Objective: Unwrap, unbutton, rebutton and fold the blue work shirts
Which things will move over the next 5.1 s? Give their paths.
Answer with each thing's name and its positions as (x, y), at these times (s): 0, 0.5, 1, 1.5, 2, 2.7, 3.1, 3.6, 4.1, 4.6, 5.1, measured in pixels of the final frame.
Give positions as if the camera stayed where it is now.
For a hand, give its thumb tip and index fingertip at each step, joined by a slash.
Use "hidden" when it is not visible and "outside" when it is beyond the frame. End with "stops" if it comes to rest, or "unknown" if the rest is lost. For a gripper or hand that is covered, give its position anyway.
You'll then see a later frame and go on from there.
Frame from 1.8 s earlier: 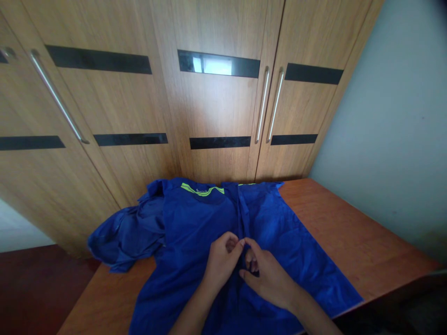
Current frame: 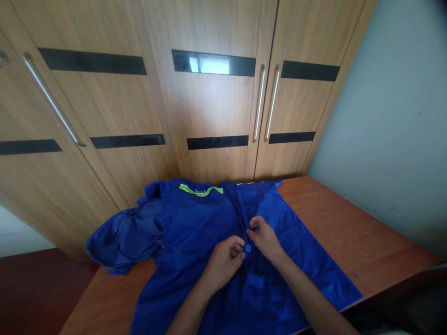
blue work shirt with neon reflective stripe: (245, 260) (249, 260) (246, 253) (246, 250) (245, 249) (244, 251) (245, 253) (245, 254) (243, 254) stops
left hand: (242, 255)/(247, 250) (243, 253)/(250, 253) (239, 225)/(244, 224) (235, 207)/(235, 208) (237, 216)/(236, 216) (236, 218)/(238, 218) (235, 220)/(240, 218) (235, 220)/(240, 218) (237, 216)/(237, 220) (236, 217)/(235, 218) (235, 216)/(233, 217)
right hand: (251, 230)/(251, 224) (265, 234)/(255, 232) (254, 223)/(253, 226) (248, 213)/(246, 215) (247, 218)/(243, 217) (244, 220)/(240, 218) (243, 225)/(240, 220) (243, 226)/(238, 219) (237, 236)/(233, 217) (240, 223)/(236, 217) (239, 218)/(240, 219)

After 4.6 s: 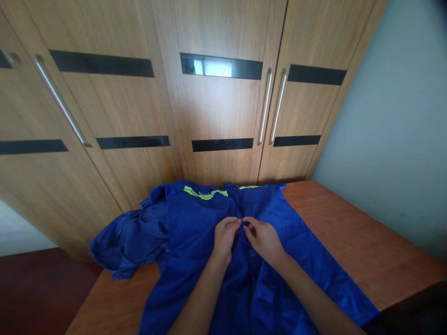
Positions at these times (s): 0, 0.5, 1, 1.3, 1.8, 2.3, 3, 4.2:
left hand: (242, 221)/(240, 222) (241, 220)/(238, 220) (241, 220)/(239, 219) (242, 221)/(240, 219) (245, 225)/(242, 215) (247, 246)/(252, 250) (232, 220)/(236, 222) (237, 207)/(237, 206)
right hand: (246, 228)/(242, 221) (245, 222)/(245, 223) (246, 216)/(244, 221) (246, 216)/(246, 221) (262, 224)/(258, 215) (256, 220)/(255, 221) (244, 212)/(243, 215) (244, 209)/(242, 210)

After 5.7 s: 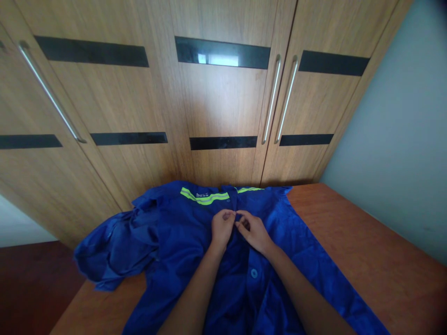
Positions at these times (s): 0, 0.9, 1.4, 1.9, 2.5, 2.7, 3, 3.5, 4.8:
left hand: (234, 212)/(236, 214) (237, 217)/(239, 216) (244, 233)/(249, 232) (242, 222)/(245, 224) (237, 221)/(237, 220) (236, 223)/(237, 222) (235, 213)/(235, 214) (235, 219)/(240, 219) (237, 222)/(242, 222)
right hand: (238, 225)/(234, 214) (245, 214)/(241, 218) (246, 212)/(246, 217) (245, 221)/(244, 222) (253, 209)/(251, 211) (253, 209)/(252, 211) (248, 212)/(249, 215) (247, 217)/(245, 215) (248, 220)/(242, 216)

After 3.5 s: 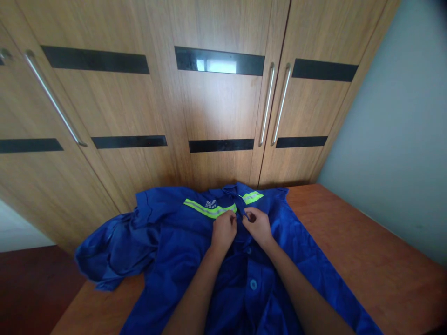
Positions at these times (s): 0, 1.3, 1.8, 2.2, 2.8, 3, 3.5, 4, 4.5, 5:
left hand: (233, 219)/(238, 219) (235, 222)/(240, 222) (235, 221)/(240, 219) (237, 214)/(237, 217) (236, 213)/(233, 214) (236, 213)/(233, 214) (237, 214)/(235, 215) (239, 219)/(239, 218) (238, 228)/(242, 225) (240, 229)/(241, 228)
right hand: (245, 217)/(243, 216) (245, 220)/(240, 217) (240, 223)/(237, 216) (240, 224)/(234, 215) (239, 218)/(234, 213) (239, 218)/(234, 213) (241, 214)/(237, 215) (244, 214)/(242, 219) (235, 206)/(230, 210) (243, 197)/(244, 196)

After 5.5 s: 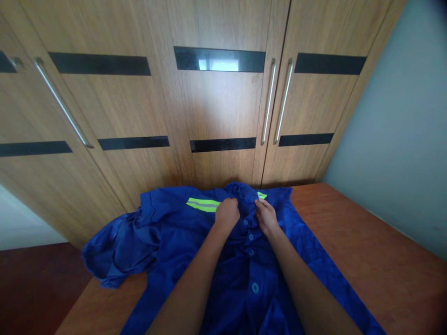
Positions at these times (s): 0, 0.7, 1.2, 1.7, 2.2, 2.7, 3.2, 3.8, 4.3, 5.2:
left hand: (237, 209)/(240, 209) (237, 195)/(233, 196) (237, 195)/(239, 193) (238, 200)/(241, 198) (238, 204)/(243, 201) (239, 200)/(240, 200) (236, 201)/(238, 200) (239, 202)/(240, 202) (243, 213)/(248, 212) (235, 182)/(224, 177)
right hand: (254, 201)/(255, 199) (256, 197)/(255, 197) (250, 196)/(249, 196) (244, 202)/(243, 200) (241, 209)/(243, 202) (240, 212)/(239, 198) (242, 205)/(239, 201) (245, 199)/(243, 203) (249, 197)/(251, 202) (255, 181)/(253, 172)

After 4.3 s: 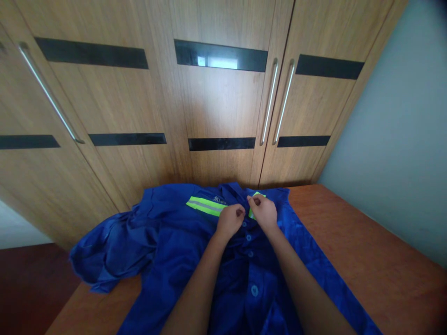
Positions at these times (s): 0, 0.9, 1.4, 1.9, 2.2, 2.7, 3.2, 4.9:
blue work shirt with neon reflective stripe: (243, 264) (243, 262) (244, 261) (242, 235) (242, 248) (241, 261) (241, 266) (245, 283)
left hand: (242, 213)/(247, 213) (234, 182)/(223, 177) (210, 168)/(213, 174) (224, 130)/(212, 110) (222, 186)/(224, 176) (226, 240)/(232, 229) (236, 243)/(241, 239) outside
right hand: (248, 197)/(249, 203) (255, 181)/(252, 173) (274, 177)/(266, 178) (261, 134)/(262, 113) (248, 177)/(240, 169) (240, 213)/(234, 209) (246, 216)/(239, 209) (248, 228)/(243, 217)

